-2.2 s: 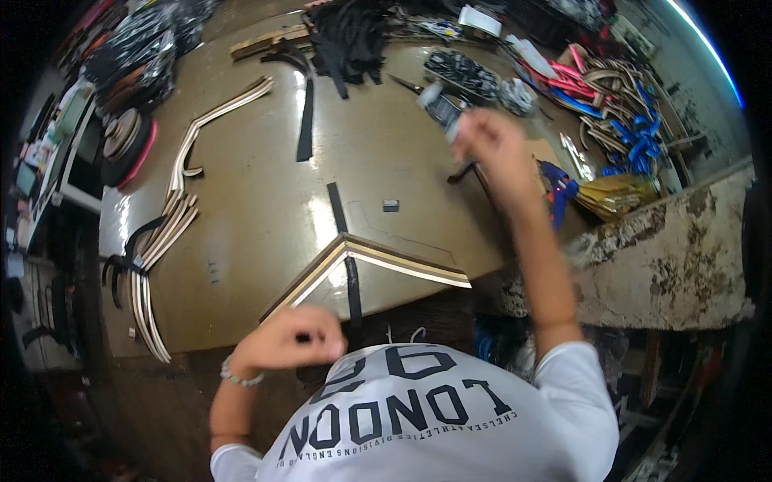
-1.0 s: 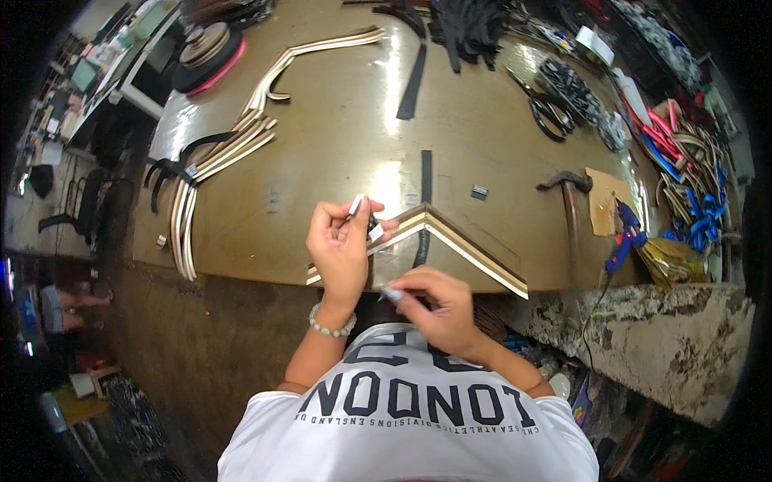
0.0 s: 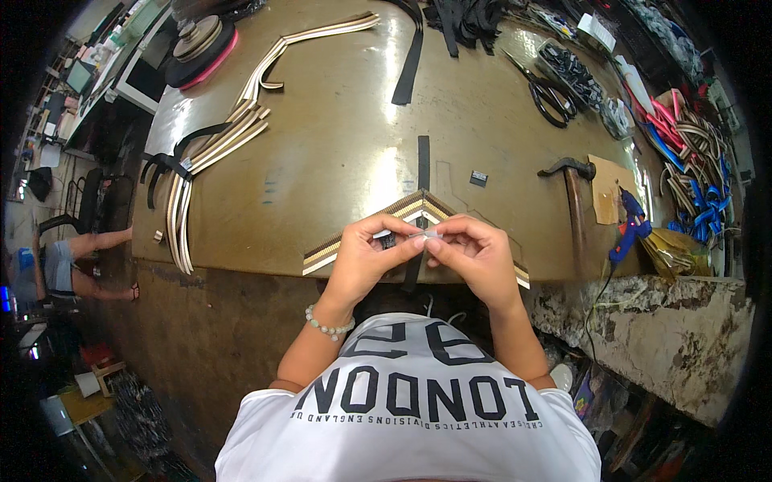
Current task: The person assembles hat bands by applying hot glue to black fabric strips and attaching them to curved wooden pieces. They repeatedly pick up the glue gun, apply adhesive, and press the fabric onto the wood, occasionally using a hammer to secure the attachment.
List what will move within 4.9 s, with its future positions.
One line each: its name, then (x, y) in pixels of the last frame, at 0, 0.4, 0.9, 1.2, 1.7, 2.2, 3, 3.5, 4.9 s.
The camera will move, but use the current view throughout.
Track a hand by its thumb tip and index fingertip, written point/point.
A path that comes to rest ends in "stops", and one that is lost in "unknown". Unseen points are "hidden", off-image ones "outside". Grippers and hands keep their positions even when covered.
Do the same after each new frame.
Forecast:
claw hammer with wooden handle: (574, 202) (574, 202) (574, 202) (574, 202) (574, 202) (574, 202) (573, 185) (448, 221) (564, 205)
V-shaped striped band: (423, 201) (423, 201) (423, 201) (423, 201) (423, 201) (420, 203) (419, 205) (414, 206) (181, 172)
black fabric strip: (423, 183) (423, 183) (423, 183) (423, 183) (418, 231) (428, 193) (162, 158) stops
small woven label: (427, 235) (425, 234) (419, 208) (417, 210) (419, 205) (412, 205) (175, 172) stops
small woven label: (384, 239) (383, 240) (388, 213) hidden hidden hidden hidden hidden hidden
left hand: (419, 241)/(418, 229) (420, 240)/(418, 228) (412, 209)/(403, 207) (409, 208)/(398, 210) (408, 211)/(404, 206) (412, 211)/(405, 205) (394, 215)/(396, 195) (392, 225)/(385, 207) (400, 90)/(386, 89)
right hand: (430, 243)/(426, 227) (434, 239)/(428, 225) (423, 205)/(427, 205) (421, 204)/(428, 206) (426, 249)/(442, 241) (433, 189)/(419, 185) (566, 201)/(558, 217) (451, 241)/(470, 243) (549, 225)/(554, 218)

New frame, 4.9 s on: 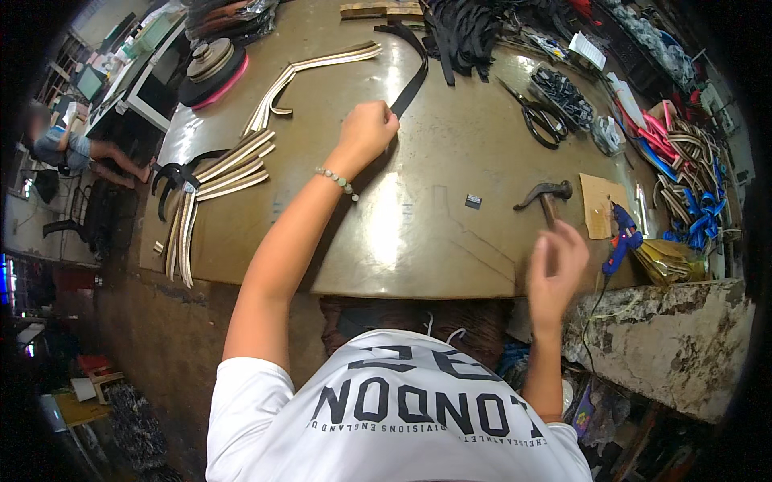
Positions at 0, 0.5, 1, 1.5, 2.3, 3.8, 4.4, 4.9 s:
blue hot glue gun: (625, 234) (625, 234) (625, 234) (625, 234) (625, 234) (474, 206) (499, 184) (616, 223)
black fabric strip: (413, 87) (410, 89) (409, 164) (417, 117) (418, 183) (417, 190) (418, 189) (418, 183)
black fabric strip: (410, 89) (408, 91) (408, 170) (368, 159) (342, 133) stops
small woven label: hidden hidden (367, 245) (318, 218) hidden (383, 253) (381, 252) (372, 222)
left hand: (400, 118)/(387, 117) (392, 120)/(380, 119) (393, 234)/(390, 237) (326, 208)/(322, 211) (411, 270)/(401, 260) (415, 275)/(417, 243) (413, 274)/(415, 243) (326, 158)/(318, 139)
right hand: (541, 242)/(545, 235) (402, 254)/(402, 248) (402, 199)/(389, 205) (421, 99)/(430, 117) (416, 112)/(425, 113) (470, 220)/(487, 188) (511, 211)/(517, 178) (614, 235)/(604, 259)

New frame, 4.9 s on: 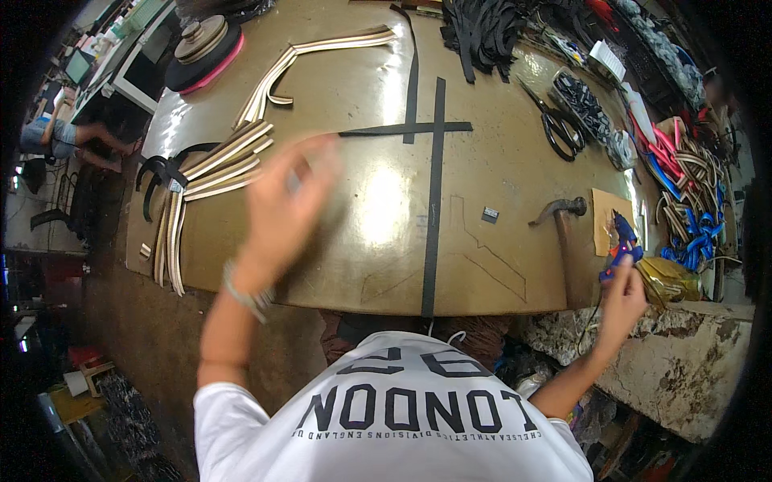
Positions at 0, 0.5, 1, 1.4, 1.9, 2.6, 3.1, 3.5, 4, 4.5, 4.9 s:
blue hot glue gun: (625, 245) (626, 250) (626, 250) (626, 250) (626, 250) (625, 246) (520, 200) (489, 191) (491, 248) (631, 248) (631, 248)
V-shaped striped band: (296, 49) (281, 53) (463, 69) (436, 204) (430, 209) (430, 208) (433, 207) (434, 208) (434, 209) (435, 214) (439, 216)
small woven label: (387, 240) (383, 194) (371, 88) (402, 198) hidden hidden hidden hidden hidden hidden hidden
left hand: (335, 162)/(325, 138) (291, 53)/(274, 53) (452, 121)/(435, 77) (431, 207)/(411, 200) (420, 214)/(398, 209) (419, 218)/(431, 209) (413, 230)/(413, 220) (412, 231)/(416, 219) (411, 231)/(416, 219) (411, 234)/(414, 223) (418, 239)/(417, 230)
right hand: (621, 257)/(608, 277) (578, 276)/(572, 288) (595, 204)/(653, 158) (449, 213)/(455, 195) (444, 217)/(449, 203) (620, 255)/(631, 268) (524, 208)/(538, 184) (480, 205)/(501, 178) (494, 261)/(508, 230) (605, 248)/(603, 257) (497, 214)/(501, 209)

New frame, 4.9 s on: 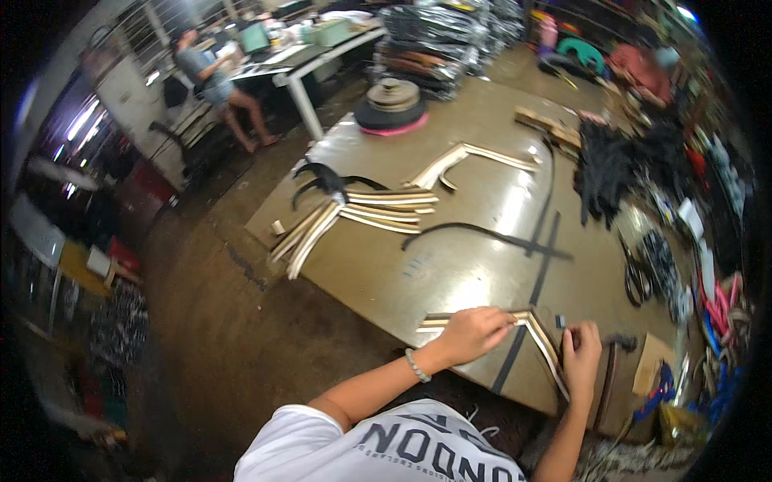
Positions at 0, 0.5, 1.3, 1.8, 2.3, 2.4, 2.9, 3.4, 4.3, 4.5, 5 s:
small woven label: hidden hidden (522, 351) (520, 308) (516, 324) stops
left hand: (507, 329)/(510, 322) (501, 327)/(505, 319) (519, 349)/(513, 342) (517, 312)/(509, 307) (515, 324)/(509, 315) (515, 324)/(511, 313) (515, 325)/(517, 318) (513, 327)/(514, 320) (516, 331)/(526, 311) (403, 292)/(406, 285) (131, 427)/(115, 414)
right hand: (569, 334)/(572, 331) (566, 326)/(568, 322) (533, 353)/(539, 336) (538, 339)/(541, 336) (504, 394)/(501, 373) (491, 404)/(486, 379) (526, 337)/(524, 325) (529, 316)/(528, 315) (522, 360)/(529, 331) stops

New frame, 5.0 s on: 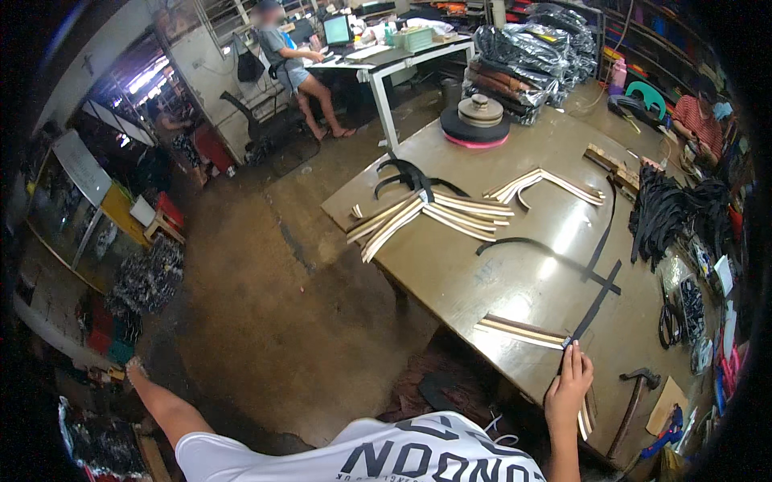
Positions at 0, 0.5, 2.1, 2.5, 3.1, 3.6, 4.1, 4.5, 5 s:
V-shaped striped band: (567, 345) (568, 340) (569, 340) (576, 331) (568, 337) stops
left hand: (138, 372)/(125, 356) (338, 373)/(332, 370) (213, 349)/(189, 349) (196, 361)/(184, 356) (348, 264)/(348, 258) (546, 350)/(557, 338) (546, 352)/(557, 339) (548, 348)/(555, 339) (550, 346)/(558, 336)
right hand: (561, 380)/(572, 349) (562, 375)/(573, 345) (559, 357)/(573, 334) (569, 351)/(578, 328) (558, 359)/(572, 336) (558, 369)/(571, 340) (558, 374)/(570, 341) (556, 374)/(571, 343) (561, 370)/(569, 344)

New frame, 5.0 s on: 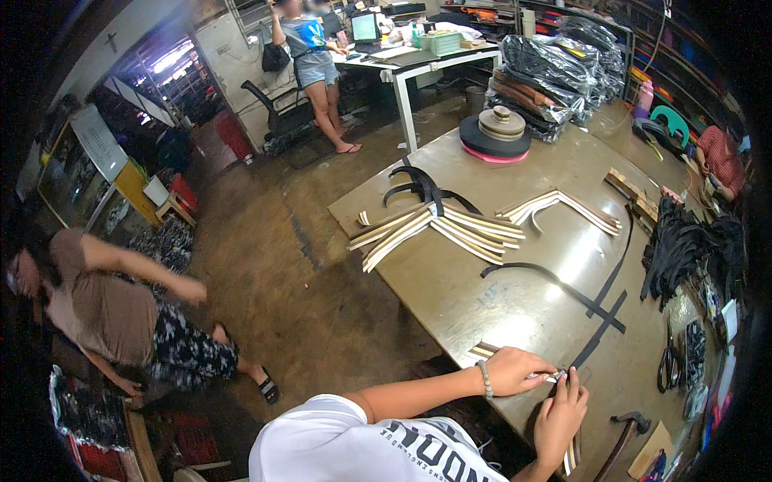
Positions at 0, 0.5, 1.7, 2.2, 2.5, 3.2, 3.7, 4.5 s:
claw hammer with wooden handle: (621, 442) (621, 442) (589, 423) (602, 405) (600, 384) (622, 405) stops
black fabric strip: (592, 343) (591, 345) (590, 341) (590, 341) (590, 341) (590, 341) (589, 341) (595, 361)
left hand: (545, 379)/(555, 369) (543, 375)/(550, 366) (538, 366)/(550, 357) (538, 361)/(548, 354) (537, 362)/(547, 356) (549, 374)/(556, 364) (546, 377)/(548, 359) (565, 396)/(558, 389)
right hand: (552, 404)/(565, 378) (558, 410)/(570, 385) (575, 414)/(571, 420) (589, 402)/(592, 397) (579, 379)/(584, 384) (566, 402)/(575, 374) (625, 429)/(632, 408) (578, 374)/(577, 383)

